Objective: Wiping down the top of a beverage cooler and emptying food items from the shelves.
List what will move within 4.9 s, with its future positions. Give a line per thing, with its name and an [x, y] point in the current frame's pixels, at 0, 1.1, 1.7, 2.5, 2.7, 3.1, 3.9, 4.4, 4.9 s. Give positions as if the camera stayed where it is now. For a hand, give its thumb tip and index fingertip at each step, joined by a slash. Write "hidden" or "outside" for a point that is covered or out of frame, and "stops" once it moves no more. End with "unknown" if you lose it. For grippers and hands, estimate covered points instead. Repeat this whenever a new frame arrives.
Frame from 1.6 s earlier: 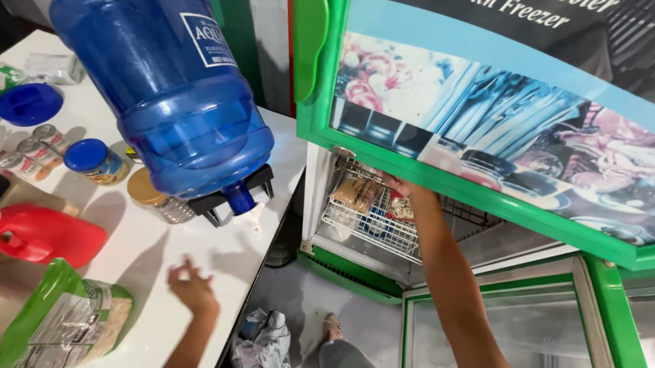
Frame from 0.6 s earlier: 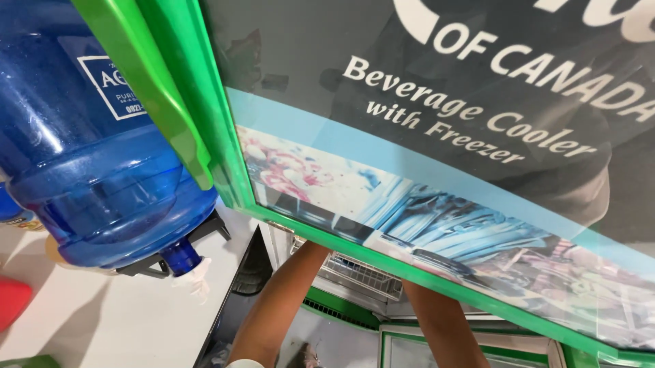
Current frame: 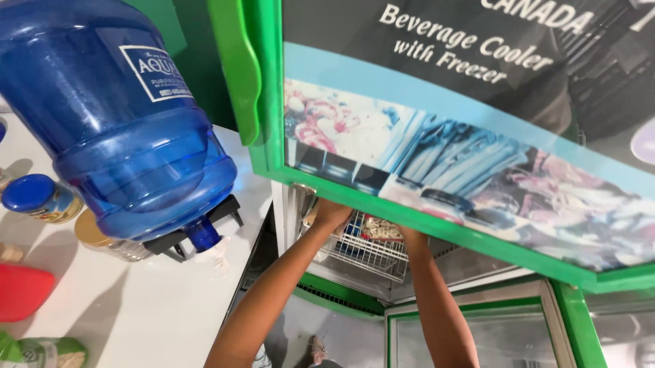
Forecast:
white resealable pouch with green label: hidden [217, 299] outside outside hidden hidden hidden hidden hidden
red and clear bag of almonds: [383, 228] [383, 228] [383, 228] [383, 228] [383, 228] [383, 228] hidden hidden [381, 251]
small tan food packet: [312, 215] [312, 215] [312, 215] [312, 215] [312, 215] [312, 215] hidden hidden [334, 246]
left hand: [361, 199]/[356, 190] [175, 342]/[180, 306] outside outside outside [301, 280]/[295, 261] [372, 224]/[355, 207] [348, 222]/[343, 217] [323, 242]/[316, 229]
right hand: [394, 187]/[402, 181] [228, 312]/[226, 299] outside [186, 346]/[182, 333] [250, 277]/[243, 270] [335, 252]/[326, 245] [416, 243]/[415, 233] [411, 236]/[413, 228] [394, 243]/[400, 236]

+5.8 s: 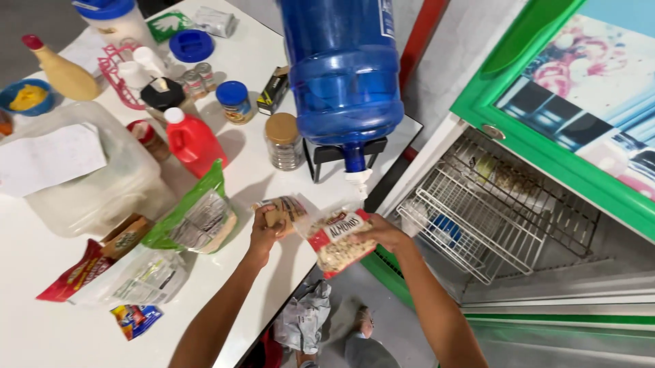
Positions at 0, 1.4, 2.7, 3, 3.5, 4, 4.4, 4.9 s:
red and clear bag of almonds: [340, 240] [265, 193] [244, 192] stops
small tan food packet: [280, 215] [249, 214] hidden hidden hidden hidden hidden hidden
white Kirkland pistachio bag: hidden hidden hidden hidden hidden [452, 209] [464, 206] [481, 228]
left hand: [285, 225]/[278, 210] [229, 241]/[239, 243] [431, 200]/[428, 198] [446, 194]/[446, 193] [437, 204]/[438, 205] [438, 213]/[437, 220] [455, 214]/[454, 226] [504, 250]/[490, 270]
right hand: [353, 242]/[348, 226] [277, 189]/[276, 191] [481, 224]/[474, 225] [495, 221]/[488, 223] [524, 216]/[517, 219] [524, 227]/[519, 226] [523, 240]/[519, 238] [492, 238]/[494, 237]

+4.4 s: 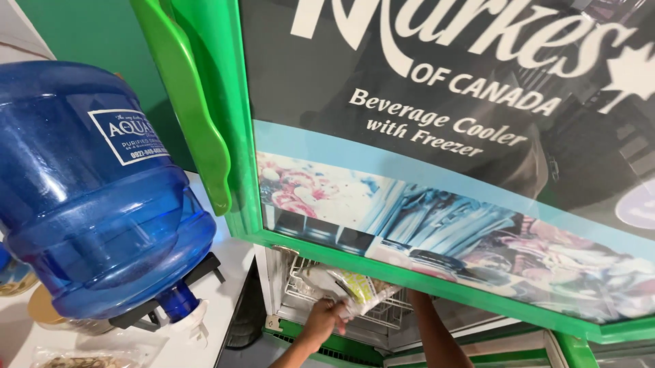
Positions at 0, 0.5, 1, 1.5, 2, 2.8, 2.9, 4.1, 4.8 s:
white Kirkland pistachio bag: [348, 288] [360, 310] [325, 319] [237, 322] [152, 345] [122, 356] [123, 350] outside outside
left hand: [343, 298]/[348, 310] [385, 363]/outside outside outside outside outside outside outside [327, 354]/[317, 330]
right hand: [413, 299]/[412, 293] [387, 308]/[390, 301] [347, 341]/[353, 330] outside/[236, 365] outside outside outside outside [341, 339]/[349, 311]

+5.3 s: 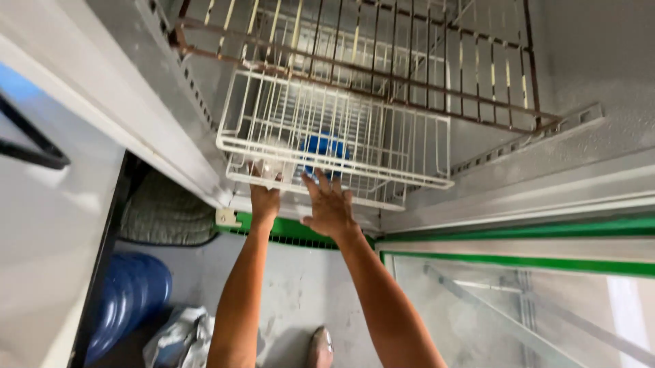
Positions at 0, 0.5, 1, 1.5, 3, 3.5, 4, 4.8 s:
knotted clear bag of white powder: [271, 164] [287, 173] [279, 179] [259, 237] outside outside outside outside
blue bowl with white contents: [325, 155] [325, 155] [325, 155] [325, 155] [325, 155] [325, 155] [325, 155] [340, 150]
left hand: [282, 180]/[255, 163] [302, 184]/[303, 176] [260, 188]/[268, 178] [225, 233]/[239, 233] outside unknown
right hand: [303, 223]/[303, 176] [304, 224]/[304, 175] [305, 226]/[302, 177] [304, 226]/[301, 178] outside outside [203, 364]/[199, 358] [328, 175]/[338, 169]

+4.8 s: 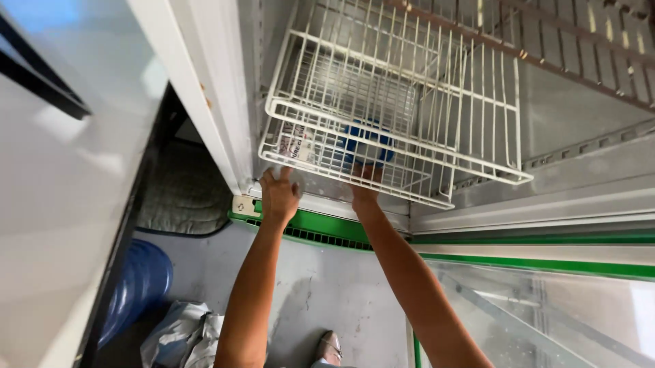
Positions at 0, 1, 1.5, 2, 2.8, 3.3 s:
small chocolate chips packet: [296, 142] [297, 183] [199, 268] hidden hidden hidden
blue bowl with white contents: [367, 144] [355, 144] [299, 246] outside hidden hidden
left hand: [294, 184]/[287, 168] [302, 182]/[294, 162] [240, 309]/[214, 269] unknown
right hand: [349, 171]/[360, 165] [352, 179]/[359, 172] [337, 256]/[341, 231] outside outside outside

